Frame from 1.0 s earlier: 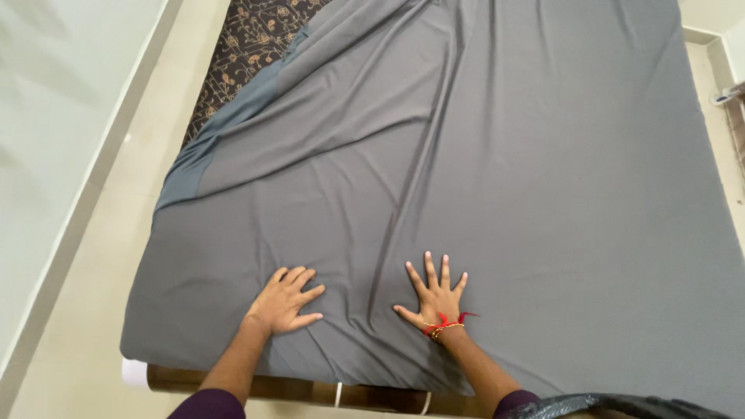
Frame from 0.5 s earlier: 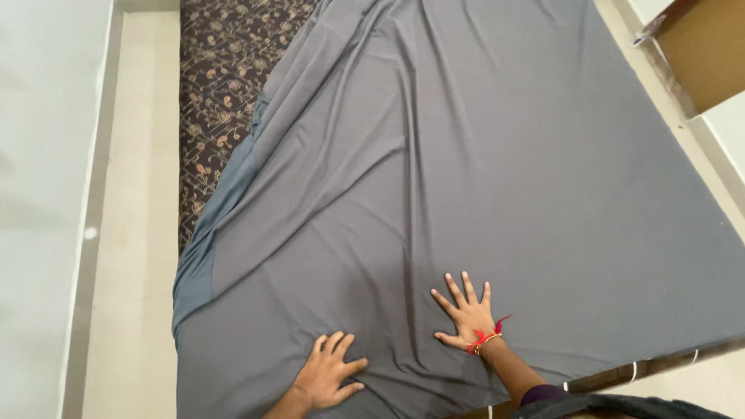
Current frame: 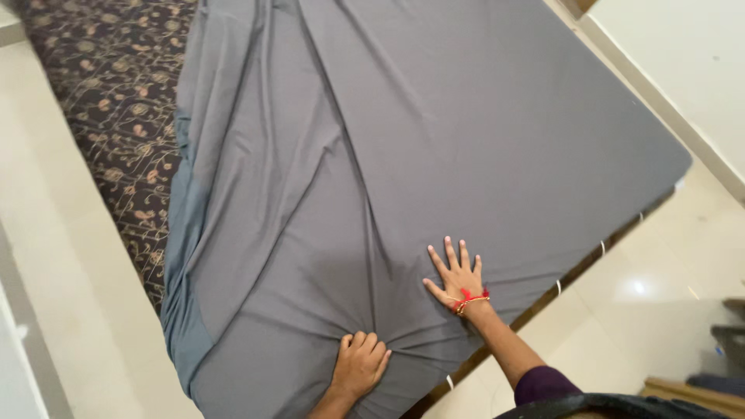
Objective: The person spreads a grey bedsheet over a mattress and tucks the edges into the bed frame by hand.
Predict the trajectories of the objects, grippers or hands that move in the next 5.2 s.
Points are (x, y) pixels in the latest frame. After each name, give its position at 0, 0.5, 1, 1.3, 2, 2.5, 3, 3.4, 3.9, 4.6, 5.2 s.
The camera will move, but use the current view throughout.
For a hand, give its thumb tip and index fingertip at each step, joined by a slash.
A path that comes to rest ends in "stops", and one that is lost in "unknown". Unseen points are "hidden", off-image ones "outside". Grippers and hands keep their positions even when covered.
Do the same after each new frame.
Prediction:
grey bedsheet: (390, 169) (358, 191) (358, 196) (336, 232) (330, 245) (326, 251) (301, 292) (290, 307) (294, 293) (292, 297) (301, 309)
left hand: (389, 353)/(380, 352) (377, 367)/(372, 359) (385, 378)/(387, 355) (384, 384)/(379, 365) (374, 381)/(372, 373) (372, 399)/(372, 382) outside outside outside outside outside
right hand: (423, 284)/(428, 247) (439, 371)/(451, 375) (449, 373)/(439, 369) (442, 374)/(432, 374) (411, 391)/(405, 391) (394, 409)/(391, 408) outside outside outside outside outside

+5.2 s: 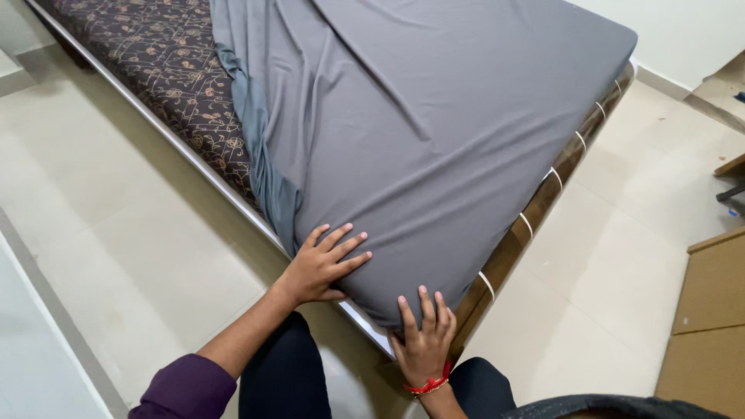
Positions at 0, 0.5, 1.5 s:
grey bedsheet: (390, 111) (415, 134) (406, 112)
left hand: (345, 299)/(370, 253) (362, 282)/(364, 236) (282, 170)/(249, 163)
right hand: (389, 329)/(402, 297) (425, 284)/(427, 257) (396, 270)/(402, 232)

